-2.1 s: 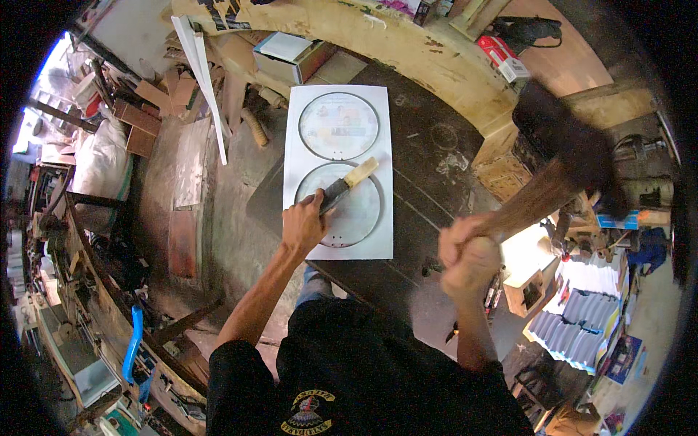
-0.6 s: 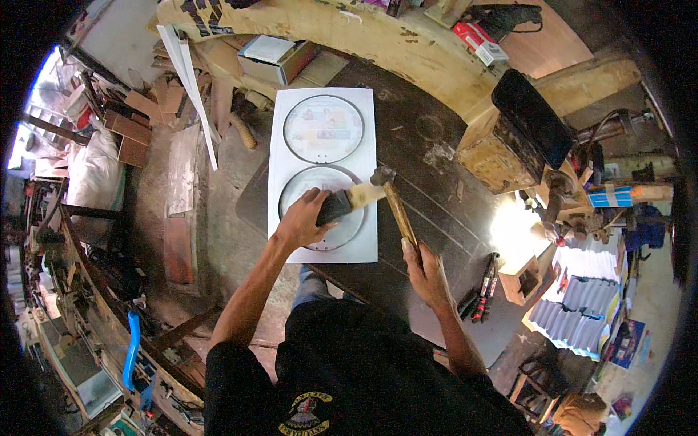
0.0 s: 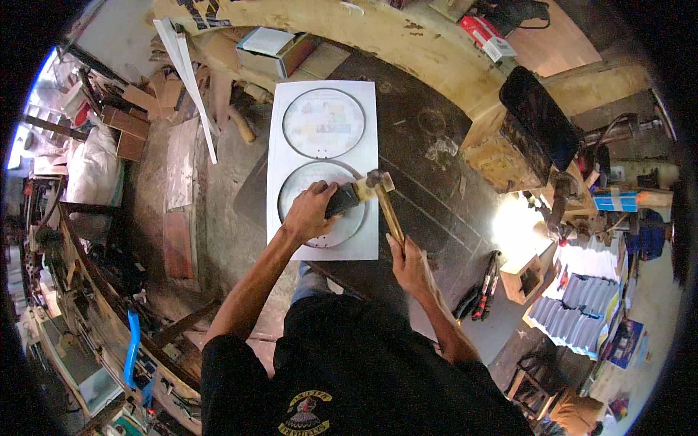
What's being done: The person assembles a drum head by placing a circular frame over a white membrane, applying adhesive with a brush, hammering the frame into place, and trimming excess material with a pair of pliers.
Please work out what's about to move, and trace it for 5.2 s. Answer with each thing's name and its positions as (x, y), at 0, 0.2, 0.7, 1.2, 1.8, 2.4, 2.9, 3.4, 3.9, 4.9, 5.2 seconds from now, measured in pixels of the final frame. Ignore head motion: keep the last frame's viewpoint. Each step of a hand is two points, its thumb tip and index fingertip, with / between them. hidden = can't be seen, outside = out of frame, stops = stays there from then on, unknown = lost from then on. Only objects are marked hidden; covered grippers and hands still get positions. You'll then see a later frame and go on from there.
wooden-handled hammer: (388, 211) (395, 207) (444, 237) (450, 261) stops
pale block wrapped in black tape: (347, 195) (348, 192) (332, 226) (387, 278) (426, 227) (383, 227) (413, 278) (366, 244) (355, 257) (376, 251) (379, 210)
left hand: (336, 216)/(335, 181) (335, 215)/(333, 183) (338, 259)/(320, 240) (389, 303)/(366, 283) (271, 238)/(269, 241) (280, 243)/(280, 247) (282, 239)/(282, 244) (284, 239)/(282, 244) (287, 239)/(285, 247) (279, 242)/(281, 243) (281, 243)/(281, 244)
right hand: (392, 245)/(395, 236) (393, 244)/(397, 235) (439, 260)/(448, 267) (406, 287)/(405, 249) (426, 219)/(416, 203) (378, 229)/(374, 209) (437, 321)/(419, 274) (387, 248)/(381, 220) (369, 264)/(358, 235) (419, 297)/(395, 265) (397, 203)/(384, 182)

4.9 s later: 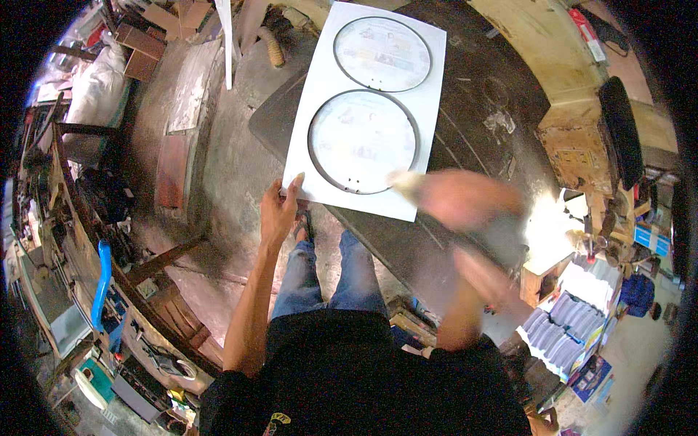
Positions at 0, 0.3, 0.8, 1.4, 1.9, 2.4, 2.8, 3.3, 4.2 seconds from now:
pale block wrapped in black tape: (469, 213) (447, 165) (451, 115) (478, 50) (386, 47) (295, 81) (297, 149) (329, 184) (437, 191)
white board with two metal rings: (372, 100) (371, 100) (369, 94) (369, 91) (357, 98) (361, 106) (363, 97) (372, 100) (371, 102)
left hand: (295, 180)/(295, 182) (297, 182)/(295, 183) (294, 185)/(295, 194) (297, 184)/(298, 194) (302, 183)/(299, 185) (310, 182)/(306, 188) (306, 178)/(303, 185) (304, 175)/(304, 186) (290, 177)/(290, 200)
right hand: (508, 286)/(496, 237) (475, 162)/(459, 135) (454, 104)/(452, 96) (495, 58)/(488, 29) (412, 36)/(401, 18) (307, 58)/(305, 57) (322, 139)/(308, 116) (315, 192)/(313, 167) (452, 143)/(450, 148)

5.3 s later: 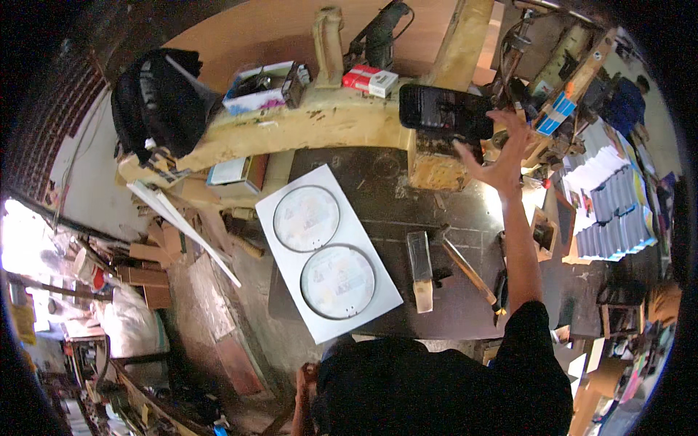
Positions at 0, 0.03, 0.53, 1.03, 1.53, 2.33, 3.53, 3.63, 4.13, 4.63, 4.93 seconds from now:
pale block wrapped in black tape: (420, 268) (420, 268) (420, 268) (420, 268) (420, 268) (362, 238) (313, 242) (302, 246) (280, 256) (284, 289) (311, 302)
white board with two metal rings: (324, 250) (324, 250) (324, 250) (324, 250) (324, 250) (326, 247) (334, 244) (334, 244) (340, 246) (345, 240) (340, 243)
left hand: (314, 361)/(313, 364) (312, 359)/(313, 362) (318, 377)/(322, 364) (331, 373)/(328, 369) (316, 332)/(317, 332) (336, 327)/(331, 322) (345, 330)/(335, 330) (345, 329)/(335, 329) (347, 329)/(336, 328) (348, 328)/(335, 321) (338, 325)/(336, 321)
right hand: (466, 138)/(499, 113) (472, 141)/(505, 116) (479, 146)/(511, 124) (477, 147)/(507, 126) (437, 216)/(449, 208) (393, 242)/(399, 219) (319, 225)/(322, 213) (328, 207)/(322, 204) (292, 241)/(294, 241) (302, 290)/(298, 272) (330, 296)/(332, 277)

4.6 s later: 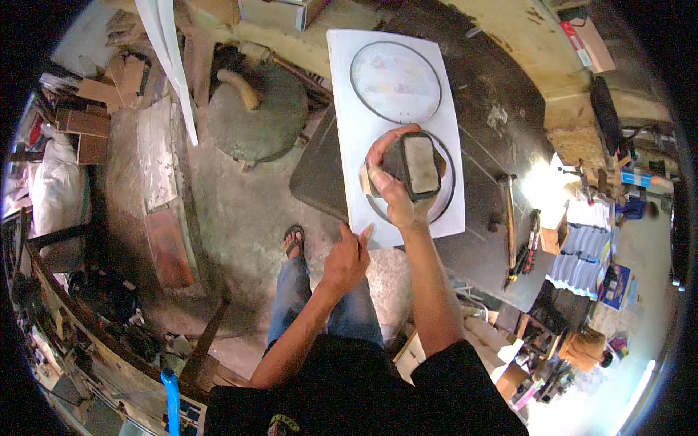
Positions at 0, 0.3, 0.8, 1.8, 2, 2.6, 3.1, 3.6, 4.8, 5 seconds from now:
pale block wrapped in black tape: (410, 166) (481, 208) (451, 216) (502, 230) (527, 226) (500, 166) (579, 193) (511, 236) (499, 187) (498, 215)
white board with two metal rings: (400, 129) (393, 128) (390, 126) (385, 123) (385, 126) (383, 128) (372, 142) (374, 143) (351, 232) (356, 230)
left hand: (366, 241)/(342, 227) (358, 235)/(345, 226) (351, 228)/(344, 223) (347, 230)/(338, 232) (347, 231)/(336, 232) (350, 237)/(344, 232) (328, 247)/(327, 250) (269, 64)/(273, 77) (251, 303)/(265, 285) (295, 285)/(270, 276)
right hand: (422, 178)/(423, 145) (490, 207)/(492, 178) (444, 223)/(447, 206) (519, 235)/(510, 221) (530, 234)/(522, 220) (519, 149)/(501, 142) (559, 196)/(565, 172) (529, 232)/(530, 216) (494, 178)/(505, 165) (502, 201)/(512, 189)

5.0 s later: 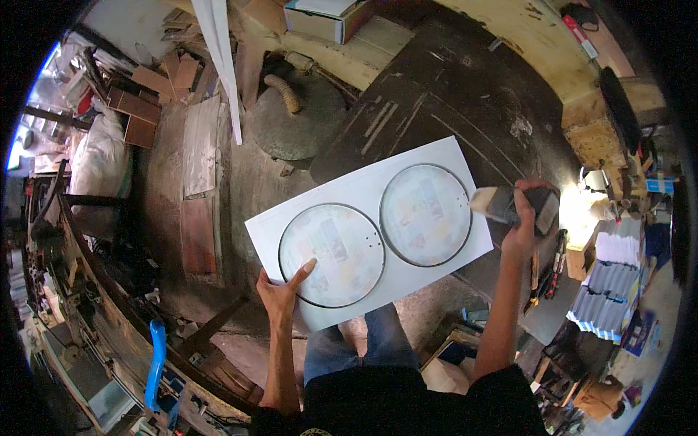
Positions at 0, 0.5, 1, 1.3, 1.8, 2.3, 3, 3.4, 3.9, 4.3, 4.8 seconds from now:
pale block wrapped in black tape: (513, 205) (439, 210) (368, 171) (433, 153) (404, 166) (390, 174) (411, 220) (539, 211) (468, 198) (574, 166) (482, 152)
white board with two metal rings: (378, 233) (363, 213) (381, 203) (382, 203) (388, 205) (387, 205) (376, 208) (374, 207) (370, 214) (353, 228) (354, 227)
left hand: (305, 269)/(284, 258) (315, 275)/(292, 270) (339, 273)/(304, 271) (334, 275)/(302, 275) (338, 277)/(305, 275) (339, 281)/(306, 277) (332, 278)/(302, 276) (329, 280)/(300, 275) (324, 282)/(296, 277) (304, 289)/(280, 284) (305, 289)/(283, 282)
right hand: (518, 195)/(529, 182) (456, 192)/(464, 169) (363, 160)/(368, 136) (446, 166)/(412, 120) (447, 133)/(430, 121) (406, 152)/(398, 141) (431, 204)/(426, 180) (530, 253)/(536, 187) (495, 190)/(490, 165) (610, 225)/(612, 148) (516, 131)/(503, 120)

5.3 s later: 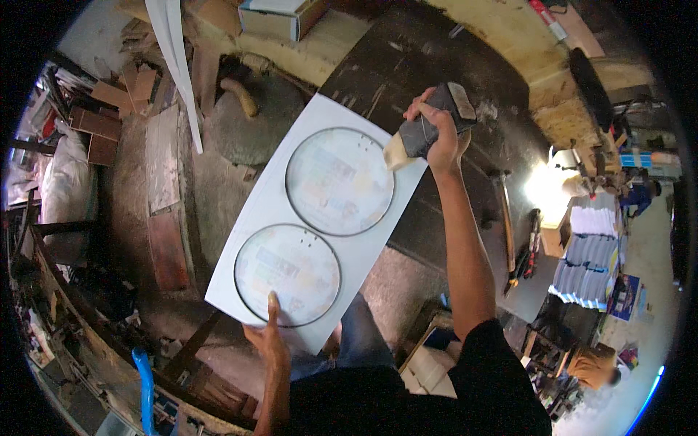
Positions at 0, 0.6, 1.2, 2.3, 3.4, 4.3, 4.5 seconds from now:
pale block wrapped in black tape: (428, 126) (427, 176) (464, 188) (300, 114) (460, 189) (446, 147) (407, 120)
white board with two metal rings: (314, 229) (312, 230) (316, 222) (321, 222) (301, 200) (299, 186) (302, 185)
left hand: (274, 300)/(253, 297) (272, 301)/(251, 296) (265, 277)/(232, 266) (265, 277)/(233, 274) (221, 187)/(194, 157) (387, 295)/(314, 269) (382, 293)/(319, 268)
right hand: (437, 112)/(426, 101) (435, 171)/(429, 154) (426, 194)/(417, 126) (295, 88)/(292, 81) (458, 185)/(474, 158) (456, 146)/(445, 122) (401, 107)/(393, 95)

